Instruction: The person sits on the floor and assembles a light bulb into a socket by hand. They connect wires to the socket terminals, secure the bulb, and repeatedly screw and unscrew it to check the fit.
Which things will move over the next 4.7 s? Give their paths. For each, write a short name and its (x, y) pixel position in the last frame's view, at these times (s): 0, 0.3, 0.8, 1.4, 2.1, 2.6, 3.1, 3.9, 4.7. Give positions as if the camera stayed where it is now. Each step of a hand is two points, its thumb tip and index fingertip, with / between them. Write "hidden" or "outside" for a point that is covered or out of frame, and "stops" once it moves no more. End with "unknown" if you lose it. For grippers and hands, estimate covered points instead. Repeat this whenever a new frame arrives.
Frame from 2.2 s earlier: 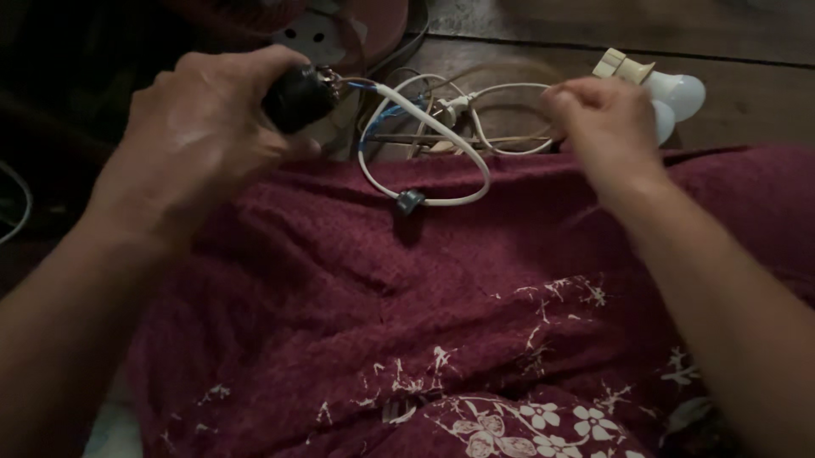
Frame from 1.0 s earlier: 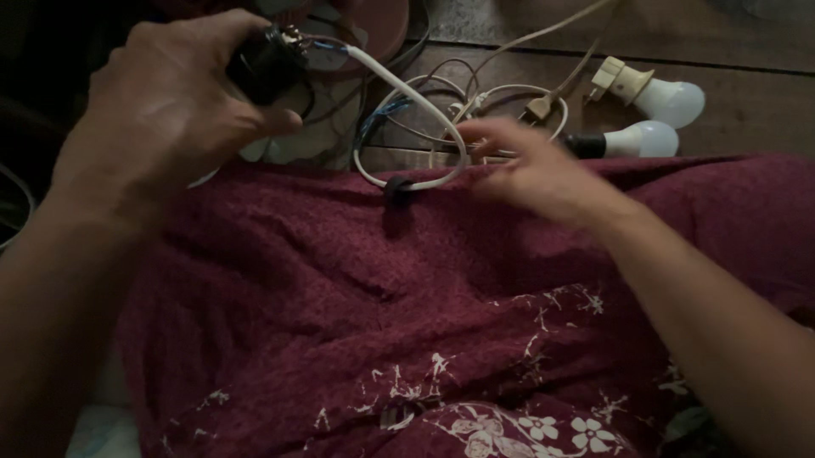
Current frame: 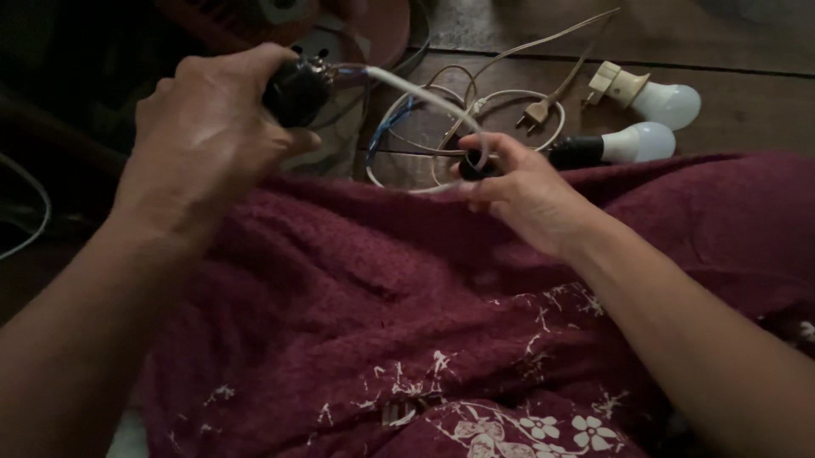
large white and cream light bulb: hidden hidden (160, 160) (215, 153) hidden hidden (345, 135) (345, 125) (356, 121)
black bulb socket with white cable: (297, 92) (303, 105) (322, 119) (374, 130) (389, 139) (393, 143) (422, 118) stops
small black socket cap: (476, 165) (500, 138) (481, 124) (427, 115) (432, 133) (439, 134) (465, 101) (467, 113) (474, 118)
left hand: (311, 146)/(297, 72) (310, 152)/(301, 91) (322, 152)/(324, 109) (364, 152)/(368, 122) (384, 190)/(402, 145) (401, 182)/(403, 109) (374, 186)/(362, 114) (363, 166)/(375, 98) (368, 164)/(383, 99)
right hand: (465, 187)/(461, 144) (483, 171)/(487, 127) (464, 166)/(459, 102) (411, 153)/(404, 95) (412, 167)/(405, 110) (412, 152)/(411, 116) (450, 111)/(430, 94) (452, 135)/(446, 108) (448, 140)/(445, 115)

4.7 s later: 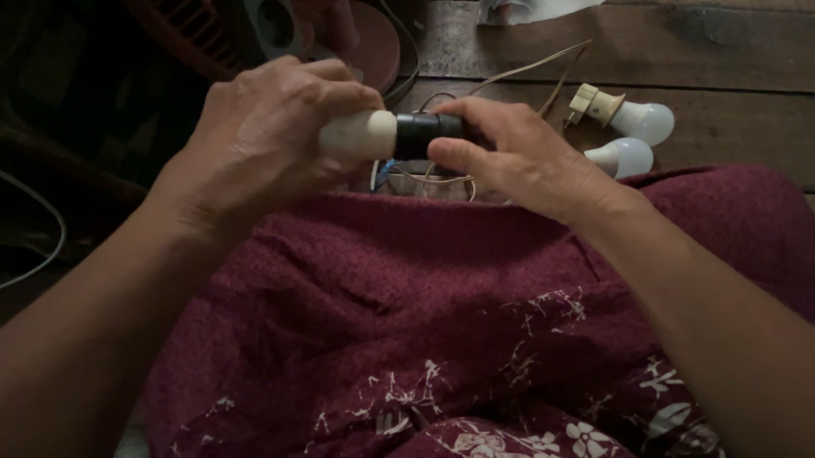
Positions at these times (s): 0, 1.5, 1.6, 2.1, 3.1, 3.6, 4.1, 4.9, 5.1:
large white and cream light bulb: (349, 136) (364, 140) (371, 137) (370, 139) (366, 136) (479, 19) (488, 13) (506, 63) (512, 96)
black bulb socket with white cable: (414, 136) (427, 135) (435, 134) (435, 138) (424, 139) (455, 55) (380, 20) (400, 96) (408, 118)
small black socket cap: (450, 129) (461, 122) (469, 131) (470, 135) (454, 136) hidden hidden (366, 110) (373, 127)
left hand: (362, 175)/(373, 115) (376, 196)/(391, 123) (382, 189)/(401, 118) (378, 185)/(412, 118) (371, 161)/(410, 103) (462, 50)/(459, 47) (417, 51)/(402, 2) (429, 123)/(414, 86) (436, 138)/(420, 96)
right hand: (434, 151)/(433, 128) (466, 147)/(459, 114) (474, 113)/(470, 147) (490, 105)/(480, 180) (451, 146)/(445, 135) (455, 86)/(437, 97) outside (593, 30)/(555, 26) (552, 65)/(522, 59)

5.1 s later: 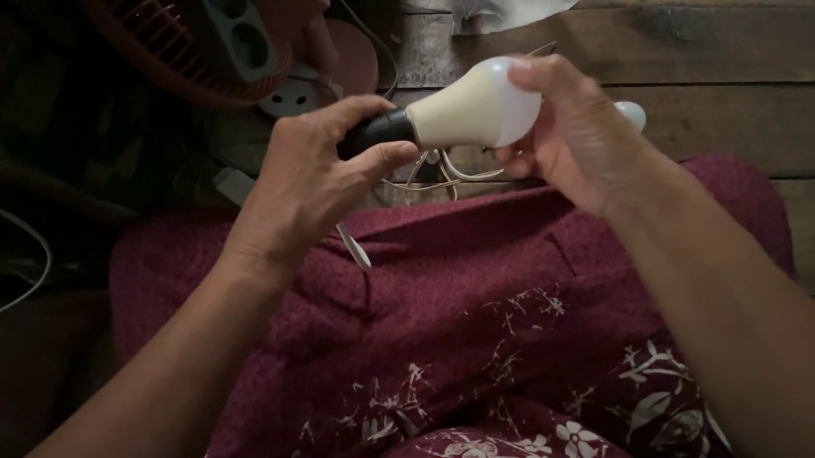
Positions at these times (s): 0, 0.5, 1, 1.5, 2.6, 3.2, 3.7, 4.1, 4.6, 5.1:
large white and cream light bulb: (481, 107) (474, 107) (470, 112) (479, 86) (543, 50) (532, 76) (700, 44) (663, 38) (554, 76) (531, 112)
black bulb socket with white cable: (385, 132) (379, 135) (378, 140) (374, 127) (423, 99) (415, 126) (378, 125) (374, 122) (407, 132) (412, 154)
small black socket cap: (352, 142) (346, 147) (345, 150) hidden hidden hidden hidden hidden (375, 150) (376, 166)
left hand: (411, 150)/(395, 111) (408, 156)/(391, 125) (407, 159)/(394, 124) (401, 148)/(387, 106) (452, 116)/(437, 80) (426, 127)/(422, 117) (381, 123)/(382, 108) (378, 135)/(374, 101) (426, 154)/(414, 109) (438, 184)/(427, 128)
right hand: (514, 76)/(490, 72) (519, 61)/(478, 85) (519, 61)/(488, 49) (553, 55)/(496, 31) (633, 28)/(579, 5) (584, 77)/(572, 11) (777, 10)/(736, 20) (743, 30)/(707, 3) (599, 60)/outside (601, 42)/(546, 51)

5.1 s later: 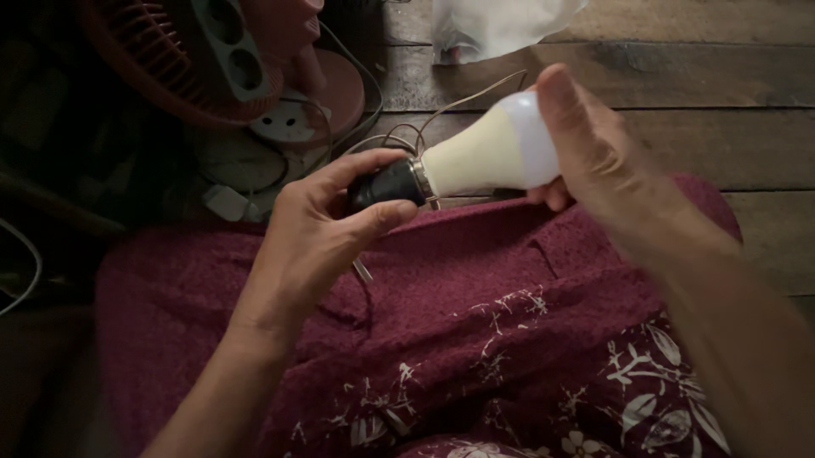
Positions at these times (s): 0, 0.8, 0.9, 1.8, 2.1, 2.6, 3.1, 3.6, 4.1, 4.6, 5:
large white and cream light bulb: (499, 149) (498, 162) (487, 157) (473, 144) (477, 144) (464, 157) (467, 146) (653, 51) (624, 85) (545, 97) (527, 131)
black bulb socket with white cable: (392, 186) (388, 189) (382, 188) (373, 181) (379, 180) (371, 189) (376, 177) (541, 81) (518, 116) (440, 156) (441, 181)
small black socket cap: (359, 196) (355, 198) (350, 197) (340, 191) (345, 191) (340, 199) (344, 188) (509, 93) (484, 127) (411, 173) hidden
left hand: (416, 213)/(406, 162) (411, 220)/(407, 168) (403, 218)/(395, 167) (397, 211)/(387, 159) (398, 212)/(389, 162) (394, 213)/(387, 167) (402, 202)/(386, 144) (237, 132)/(208, 112) (307, 156)/(282, 119) (471, 174)/(456, 121) (468, 200)/(455, 162)
right hand: (554, 93)/(511, 96) (522, 136)/(504, 106) (534, 148)/(503, 101) (540, 124)/(494, 117) (536, 109)/(499, 122) (510, 152)/(491, 106) (510, 127)/(485, 108) (681, 44)/outside (652, 71)/(645, 39) (575, 91)/(572, 19) (559, 82)/(535, 81)

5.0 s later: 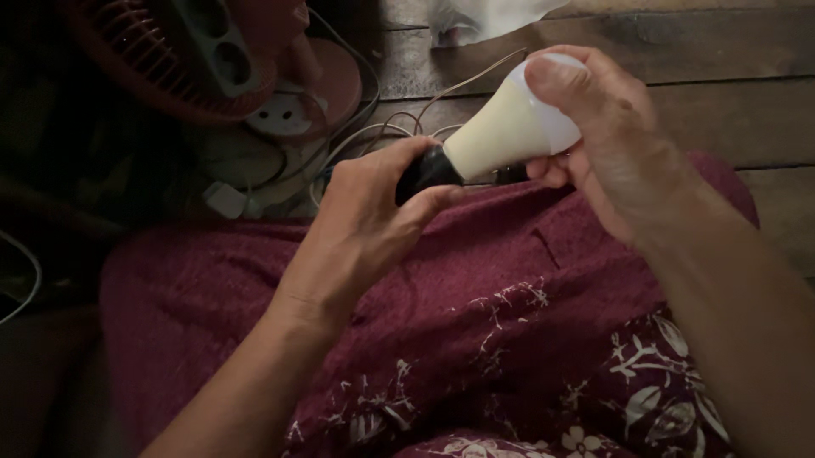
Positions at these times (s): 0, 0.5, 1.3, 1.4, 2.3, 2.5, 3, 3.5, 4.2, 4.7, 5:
large white and cream light bulb: (517, 120) (504, 125) (491, 122) (489, 124) (494, 126) (489, 132) (493, 135) (614, 45) (596, 60) (514, 86) (484, 100)
black bulb socket with white cable: (430, 174) (412, 182) (401, 175) (400, 177) (400, 175) (397, 182) (398, 185) (360, 159) (378, 170) (391, 177) (387, 180)
left hand: (458, 193)/(445, 154) (443, 197)/(422, 157) (433, 196)/(421, 154) (432, 197)/(420, 156) (436, 197)/(419, 157) (432, 198)/(415, 153) (430, 199)/(412, 154) (376, 163)/(366, 145) (403, 188)/(387, 151) (426, 200)/(410, 153) (424, 200)/(410, 152)
right hand: (546, 67)/(525, 66) (560, 125)/(538, 71) (538, 89)/(506, 82) (530, 107)/(502, 75) (545, 70)/(505, 96) (525, 124)/(506, 85) (521, 113)/(511, 111) (642, 82)/(658, 22) (649, 39)/(636, 13) (543, 62)/(539, 19) (509, 89)/(513, 36)

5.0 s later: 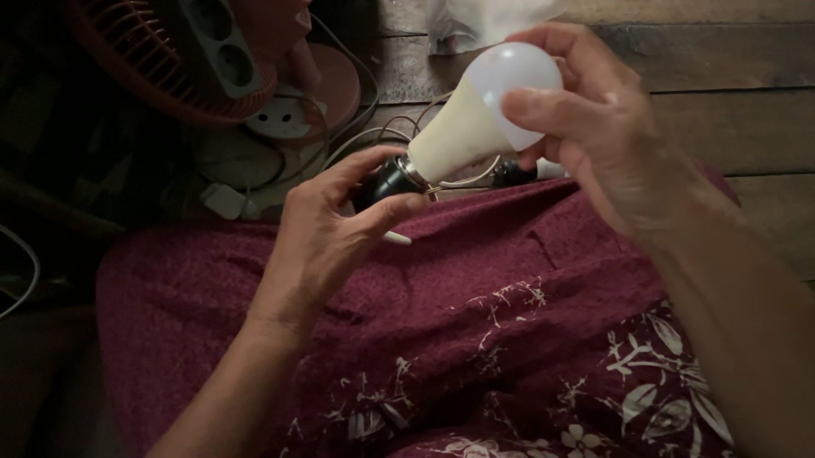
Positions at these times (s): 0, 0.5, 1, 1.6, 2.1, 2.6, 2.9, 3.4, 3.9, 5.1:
large white and cream light bulb: (486, 109) (471, 121) (460, 143) (486, 133) (471, 132) (456, 126) (455, 124) (447, 126) (453, 140) (438, 132)
black bulb socket with white cable: (390, 186) (385, 189) (372, 194) (399, 176) (385, 186) (368, 183) (369, 183) (365, 185) (378, 198) (364, 201)
small black socket cap: (363, 198) (354, 201) (345, 204) (372, 185) (359, 199) (342, 198) (342, 198) (339, 201) (351, 218) (338, 223)
left hand: (427, 206)/(412, 159) (406, 204)/(399, 168) (402, 215)/(389, 167) (429, 193)/(413, 151) (415, 204)/(403, 162) (399, 199)/(383, 153) (398, 202)/(384, 160) (399, 201)/(378, 155) (404, 212)/(389, 177) (393, 203)/(379, 175)
right hand: (511, 99)/(514, 48) (500, 135)/(484, 62) (492, 103)/(462, 88) (529, 80)/(496, 87) (535, 87)/(490, 93) (501, 123)/(474, 79) (505, 86)/(467, 84) (482, 85)/(453, 93) (471, 105)/(456, 90) (466, 101)/(453, 82)

